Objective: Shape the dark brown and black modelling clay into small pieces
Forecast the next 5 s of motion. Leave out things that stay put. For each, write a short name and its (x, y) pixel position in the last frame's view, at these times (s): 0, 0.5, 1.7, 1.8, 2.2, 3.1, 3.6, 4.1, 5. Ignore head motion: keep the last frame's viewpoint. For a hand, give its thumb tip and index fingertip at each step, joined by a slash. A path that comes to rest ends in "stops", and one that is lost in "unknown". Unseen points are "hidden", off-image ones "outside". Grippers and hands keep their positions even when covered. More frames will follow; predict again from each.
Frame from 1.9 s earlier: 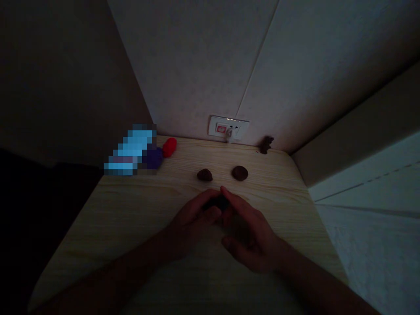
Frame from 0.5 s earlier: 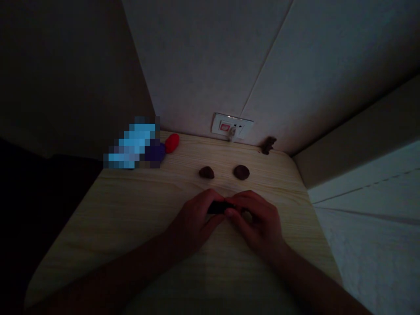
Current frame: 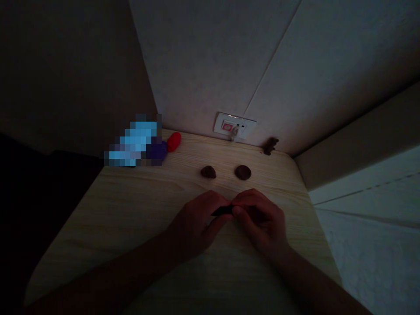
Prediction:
right hand: (235, 209)/(233, 209) (231, 220)/(229, 208) (236, 215)/(233, 204) (235, 214)/(233, 205) (237, 210)/(233, 208) (235, 211)/(234, 210) (238, 213)/(234, 207) (235, 214)/(235, 213) (235, 216)/(234, 213)

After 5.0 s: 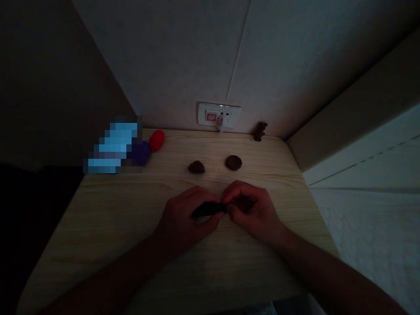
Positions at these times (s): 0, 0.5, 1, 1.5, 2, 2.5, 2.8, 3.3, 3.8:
black modelling clay piece: (209, 208) (210, 207) (206, 203) (206, 203) (206, 201) (207, 200) stops
left hand: (219, 212)/(219, 205) (216, 211)/(218, 204) (213, 207)/(214, 199) (213, 207)/(214, 198) (215, 205)/(215, 197) (214, 201)/(219, 198) (215, 202)/(219, 199) (216, 204)/(218, 196) (217, 205)/(217, 194)
right hand: (226, 209)/(224, 206) (228, 208)/(222, 206) (223, 212)/(222, 209) (224, 211)/(221, 205) (224, 211)/(223, 198) (221, 214)/(219, 201) (221, 213)/(219, 196) stops

